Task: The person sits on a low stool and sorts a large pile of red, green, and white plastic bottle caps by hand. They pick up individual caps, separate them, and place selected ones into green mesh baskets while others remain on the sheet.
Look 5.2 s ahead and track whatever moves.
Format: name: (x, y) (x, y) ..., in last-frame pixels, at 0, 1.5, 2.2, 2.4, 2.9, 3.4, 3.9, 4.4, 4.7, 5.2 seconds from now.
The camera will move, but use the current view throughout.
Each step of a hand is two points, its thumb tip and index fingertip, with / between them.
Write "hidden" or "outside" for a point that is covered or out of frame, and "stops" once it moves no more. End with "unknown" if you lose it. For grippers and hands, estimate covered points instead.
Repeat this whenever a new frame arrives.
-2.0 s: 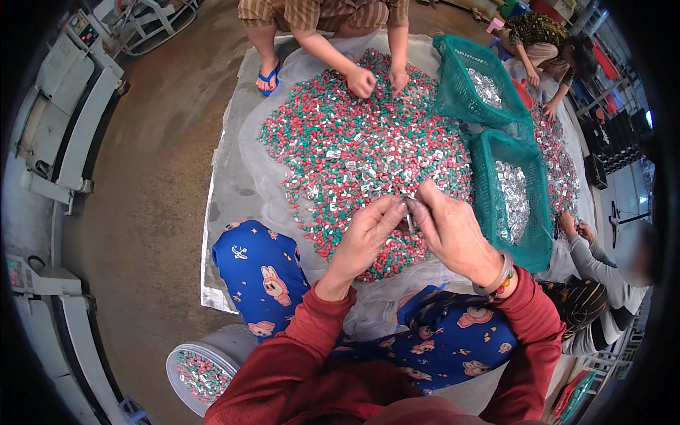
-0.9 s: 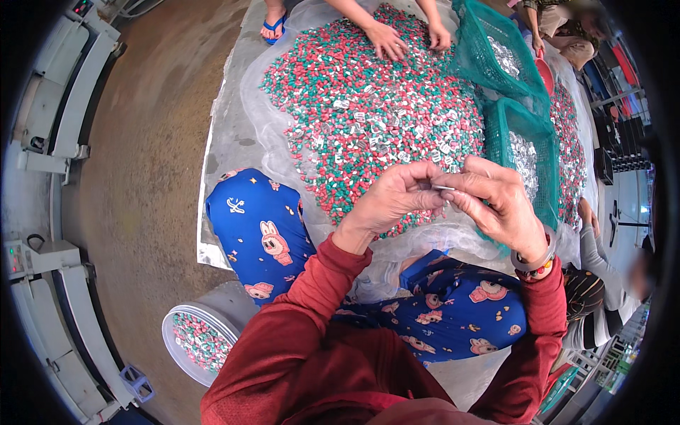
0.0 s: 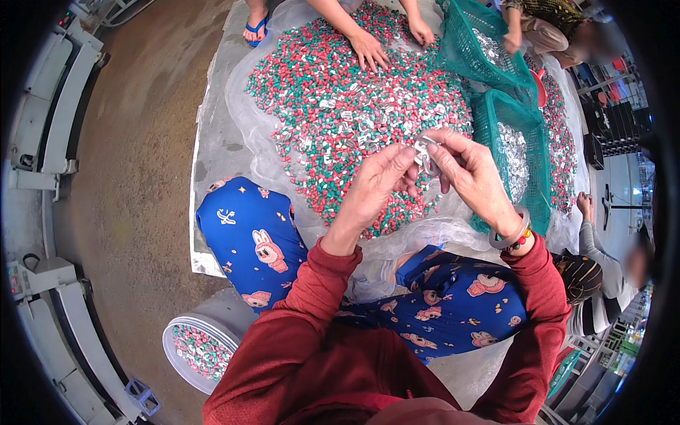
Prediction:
interlocked silver metal buckles: (423, 156) (430, 161) (423, 173) (410, 158) (423, 160) (424, 160) (419, 154) (405, 160) (404, 160) (402, 166)
left hand: (404, 150)/(419, 162) (419, 169)/(421, 142) (418, 181)/(407, 167) (407, 167)/(397, 149) (414, 174)/(415, 144) (411, 169)/(412, 148) (409, 163)/(411, 145) (396, 163)/(394, 159) (399, 171)/(388, 166) (400, 180)/(396, 163)
right hand: (432, 149)/(421, 143) (435, 158)/(436, 138) (428, 168)/(429, 143) (419, 159)/(420, 140) (431, 159)/(433, 152) (434, 155)/(436, 150) (421, 163)/(424, 156) (419, 161)/(417, 147) (414, 162)/(413, 153) (415, 174)/(416, 187)

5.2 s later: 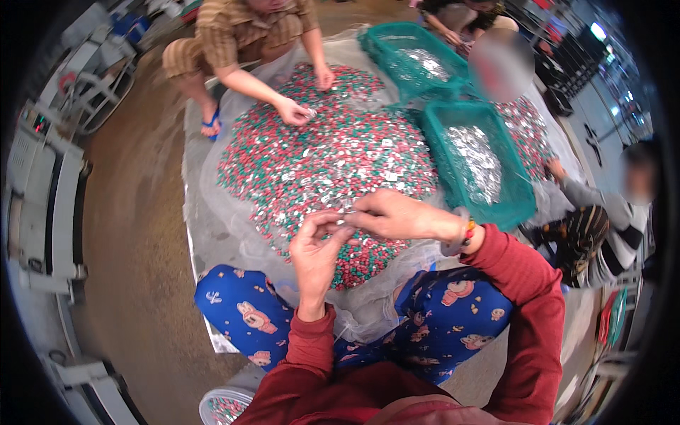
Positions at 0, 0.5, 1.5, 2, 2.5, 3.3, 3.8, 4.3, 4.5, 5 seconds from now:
interlocked silver metal buckles: (342, 218) (350, 203) (327, 214) (335, 213) (351, 211) (353, 214) (353, 211) (353, 200) (353, 207) (366, 207)
left hand: (345, 230)/(335, 217) (348, 212)/(339, 203) (319, 222)/(316, 216) (326, 216)/(322, 210) (347, 216)/(344, 210) (350, 218)/(353, 222) (349, 214)/(347, 211) (355, 214)/(351, 213) (356, 220)/(354, 220) (364, 218)/(356, 224)
right hand: (352, 221)/(362, 230) (354, 199)/(356, 219) (326, 216)/(334, 231) (341, 214)/(333, 221) (362, 213)/(351, 215) (361, 223)/(355, 226) (361, 217)/(358, 211) (365, 207)/(364, 202) (364, 210)/(364, 214) (375, 213)/(374, 222)

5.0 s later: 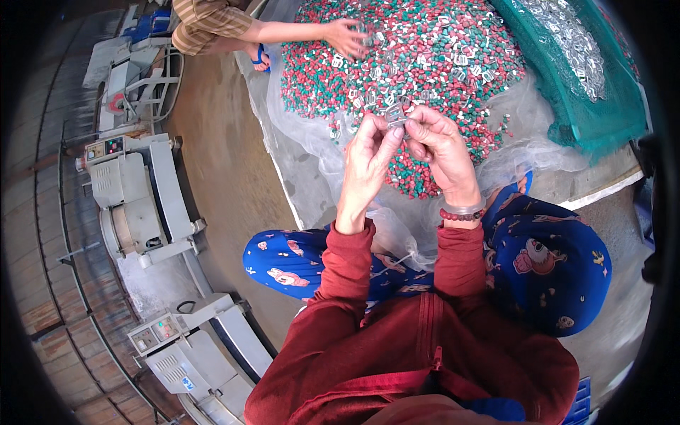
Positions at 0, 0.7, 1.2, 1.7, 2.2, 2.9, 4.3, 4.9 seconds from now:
interlocked silver metal buckles: (395, 115) (388, 127) (392, 120) (383, 121) (383, 120) (387, 131) (379, 130) (367, 138)
left hand: (395, 129)/(388, 137) (380, 126)/(389, 136) (387, 127)/(387, 138) (393, 135)/(392, 128) (395, 132)/(393, 129) (402, 149)/(393, 136) (381, 136)/(394, 132) (372, 151)/(382, 139)
right hand: (406, 121)/(408, 133) (399, 119)/(399, 135) (401, 121)/(405, 136) (401, 122)/(403, 134) (404, 117)/(401, 130) (397, 127)/(397, 143) (397, 127)/(399, 141) (389, 138)/(384, 139)

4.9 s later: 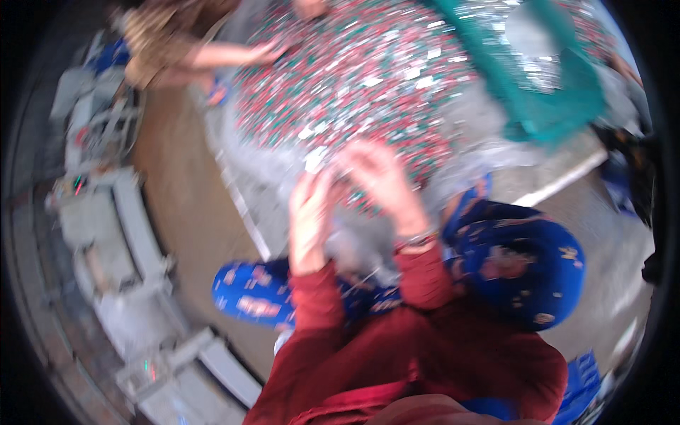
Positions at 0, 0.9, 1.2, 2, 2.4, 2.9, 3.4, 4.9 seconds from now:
interlocked silver metal buckles: (319, 161) (325, 165) (318, 165) (312, 169) (315, 176) (314, 175) (305, 176) (333, 151)
left hand: (325, 173)/(334, 161) (332, 173)/(336, 168) (314, 171)/(323, 176) (317, 181)/(320, 170) (304, 178)/(323, 164) (317, 176)/(328, 158) (295, 177)/(323, 157) (322, 160)/(334, 161)
right hand: (340, 159)/(336, 161) (332, 162)/(337, 164) (326, 164)/(332, 165) (323, 160)/(317, 161) (324, 163)/(319, 162) (329, 162)/(324, 158) (319, 170)/(312, 169) (337, 150)/(338, 152)

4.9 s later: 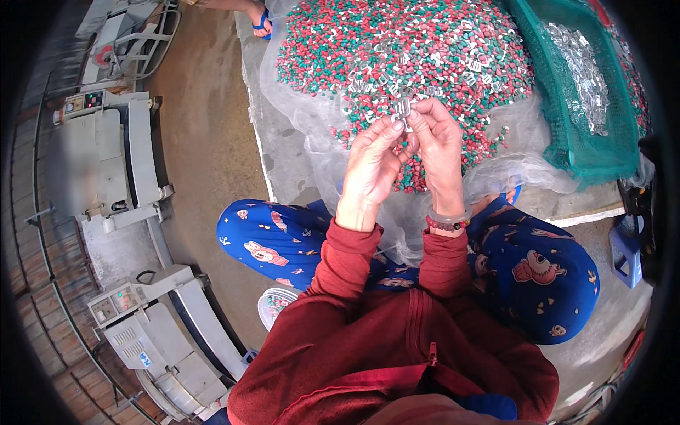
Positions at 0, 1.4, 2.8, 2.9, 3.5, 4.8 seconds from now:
interlocked silver metal buckles: (403, 110) (401, 129) (398, 145) (391, 148) (376, 137) (383, 135)
left hand: (389, 117)/(401, 121) (389, 132)/(406, 129) (390, 143)/(400, 135) (386, 141)/(399, 132) (374, 144)/(383, 133) (381, 146)/(374, 126)
right hand: (407, 111)/(407, 113) (408, 127)/(405, 124) (416, 124)/(414, 116) (413, 125)/(410, 118) (392, 132)/(387, 128) (390, 139)/(385, 126)

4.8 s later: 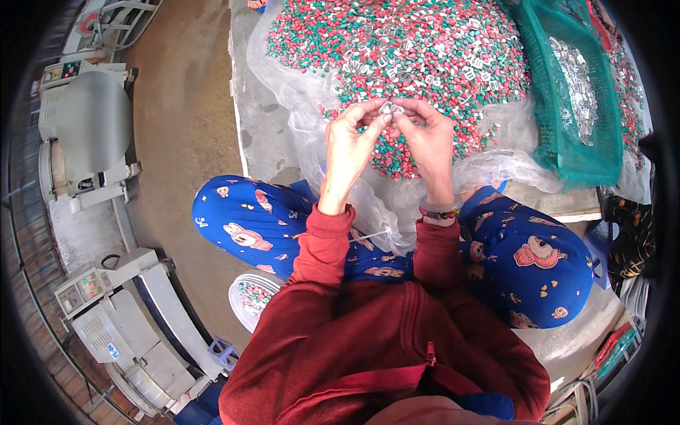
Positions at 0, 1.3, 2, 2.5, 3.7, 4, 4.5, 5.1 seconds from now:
interlocked silver metal buckles: (390, 109) (390, 110) (361, 115) (368, 113) (370, 119) (366, 117) (390, 100) (419, 105)
left hand: (388, 119)/(381, 100) (387, 119)/(380, 106) (363, 121)/(365, 105) (366, 118)/(363, 107) (365, 129)/(366, 105) (359, 122)/(358, 108) (383, 105)/(384, 95) (418, 87)/(415, 71)
right hand: (397, 113)/(392, 101) (396, 114)/(393, 105) (377, 121)/(375, 109) (380, 123)/(380, 113) (379, 122)/(377, 111) (380, 118)/(375, 110) (400, 108)/(396, 93) (428, 94)/(424, 84)

